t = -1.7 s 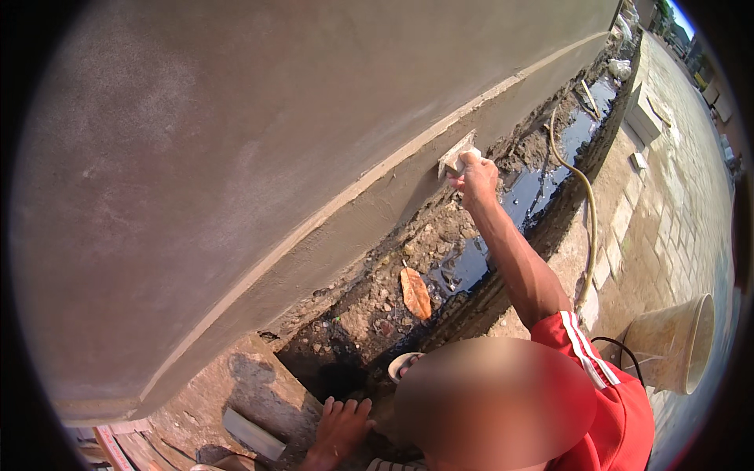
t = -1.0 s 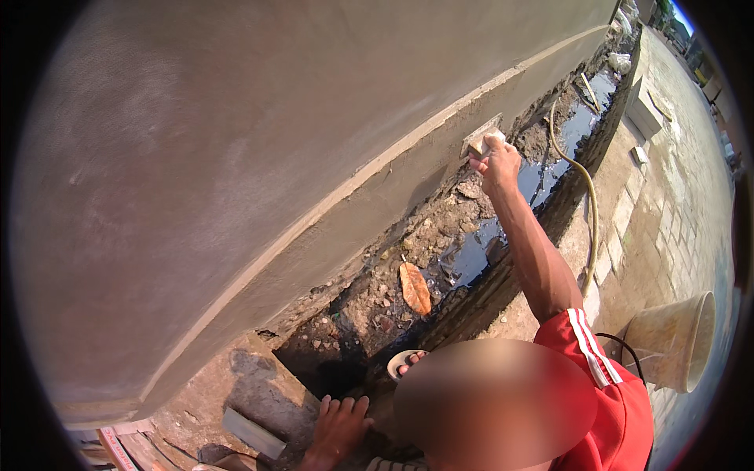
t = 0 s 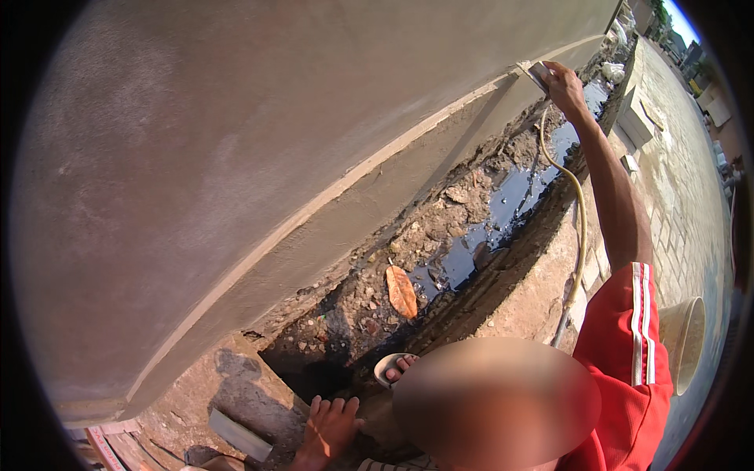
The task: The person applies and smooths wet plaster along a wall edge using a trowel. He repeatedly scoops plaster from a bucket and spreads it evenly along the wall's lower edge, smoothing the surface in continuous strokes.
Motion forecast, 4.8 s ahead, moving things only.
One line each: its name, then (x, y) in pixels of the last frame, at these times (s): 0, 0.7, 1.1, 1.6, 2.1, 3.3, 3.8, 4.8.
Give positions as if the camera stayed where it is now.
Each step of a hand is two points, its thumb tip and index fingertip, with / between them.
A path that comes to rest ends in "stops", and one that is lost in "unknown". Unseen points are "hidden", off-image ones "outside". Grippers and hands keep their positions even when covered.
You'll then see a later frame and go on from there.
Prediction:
small plastering trowel with block handle: (536, 77) (497, 100) (409, 161) (466, 158) (435, 161) (490, 125) (522, 122) (540, 84)
right hand: (539, 73)/(540, 62) (505, 95)/(504, 83) (414, 158)/(418, 151) (465, 155)/(465, 147) (439, 157)/(444, 158) (495, 118)/(495, 122) (525, 122)/(518, 120) (542, 84)/(541, 71)

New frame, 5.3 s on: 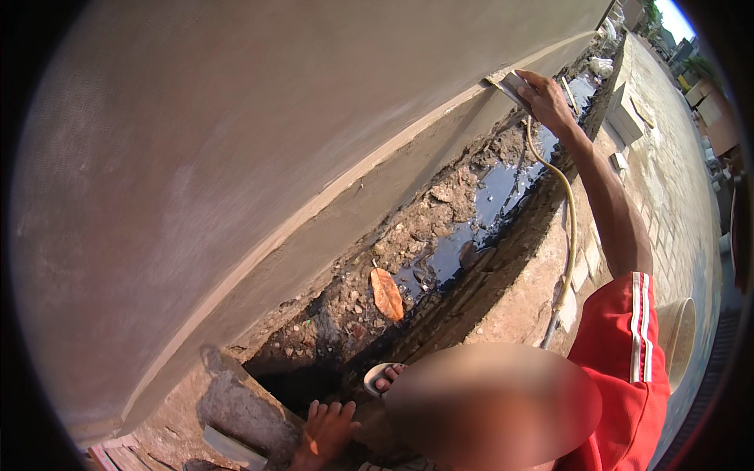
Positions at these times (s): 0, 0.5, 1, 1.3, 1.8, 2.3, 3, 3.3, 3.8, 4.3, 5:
small plastering trowel with block handle: (510, 87) (535, 79) (494, 111) (515, 113) (488, 104) (523, 104) (486, 132) (429, 144) (403, 152) (397, 195) (449, 156)
left hand: (356, 428)/(350, 408) (357, 426)/(350, 407) (358, 425)/(352, 404) (356, 426)/(349, 407) (358, 427)/(350, 408) (357, 426)/(351, 406) (357, 428)/(351, 407) (358, 430)/(352, 409) (355, 437)/(349, 419) (353, 442)/(346, 421) (351, 446)/(343, 427)
right hand: (516, 90)/(512, 72) (540, 81)/(536, 72) (496, 115)/(500, 100) (518, 115)/(519, 99) (500, 104)/(498, 88) (521, 98)/(521, 95) (484, 129)/(486, 123) (430, 142)/(435, 141) (403, 153)/(412, 149) (393, 194)/(403, 188) (449, 161)/(455, 147)

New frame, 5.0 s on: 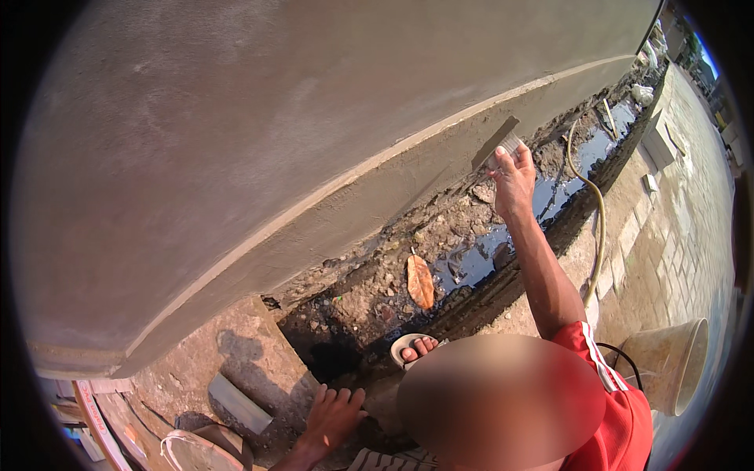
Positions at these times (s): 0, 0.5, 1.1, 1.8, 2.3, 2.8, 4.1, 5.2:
small plastering trowel with block handle: (498, 145) (451, 145) (357, 204) (333, 219) (440, 141) (462, 169) (428, 149) (440, 134)
right hand: (499, 148)/(504, 139) (452, 156)/(459, 134) (383, 215)/(364, 202) (365, 215)/(331, 200) (461, 131)/(442, 119) (479, 180)/(478, 161) (451, 137)/(427, 126) (464, 124)/(437, 112)

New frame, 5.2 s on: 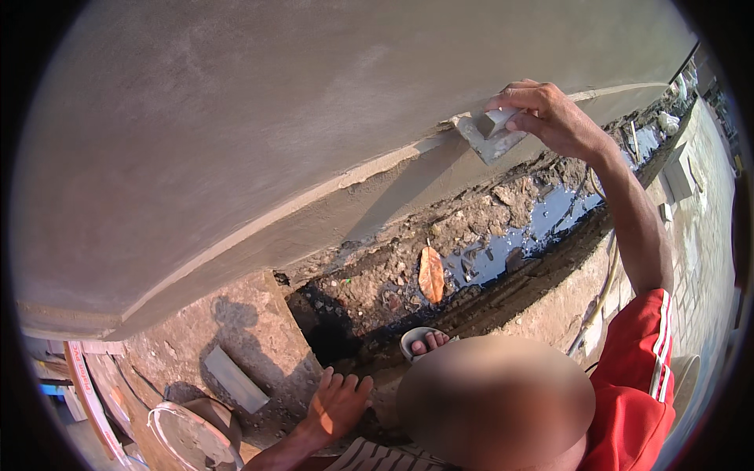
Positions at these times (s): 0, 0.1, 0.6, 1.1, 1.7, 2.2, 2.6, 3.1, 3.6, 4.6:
small plastering trowel with block handle: (490, 130) (484, 128) (472, 141) (582, 129) (530, 127) (346, 201) (400, 209) (422, 207) (424, 169) (482, 145)
left hand: (367, 406)/(367, 382) (368, 404)/(367, 381) (369, 403)/(369, 380) (367, 403)/(365, 385) (365, 411)/(365, 388) (352, 422)/(348, 398) (350, 425)/(344, 400) (353, 423)/(350, 399) (358, 420)/(356, 394) (369, 404)/(368, 383)
right hand: (516, 124)/(491, 107) (509, 123)/(483, 107) (496, 130)/(472, 117) (586, 134)/(580, 121) (534, 137)/(539, 125) (353, 218)/(362, 198) (407, 228)/(408, 208) (444, 216)/(425, 205) (451, 169)/(428, 151) (505, 138)/(487, 122)

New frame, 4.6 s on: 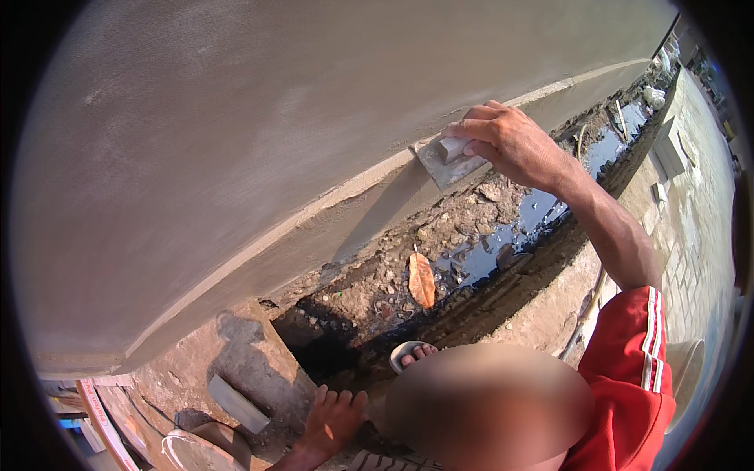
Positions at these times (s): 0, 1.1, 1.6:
small plastering trowel with block handle: (450, 155) (461, 184) (419, 201)
right hand: (474, 145)/(453, 130) (465, 192)/(475, 184) (418, 211)/(433, 199)

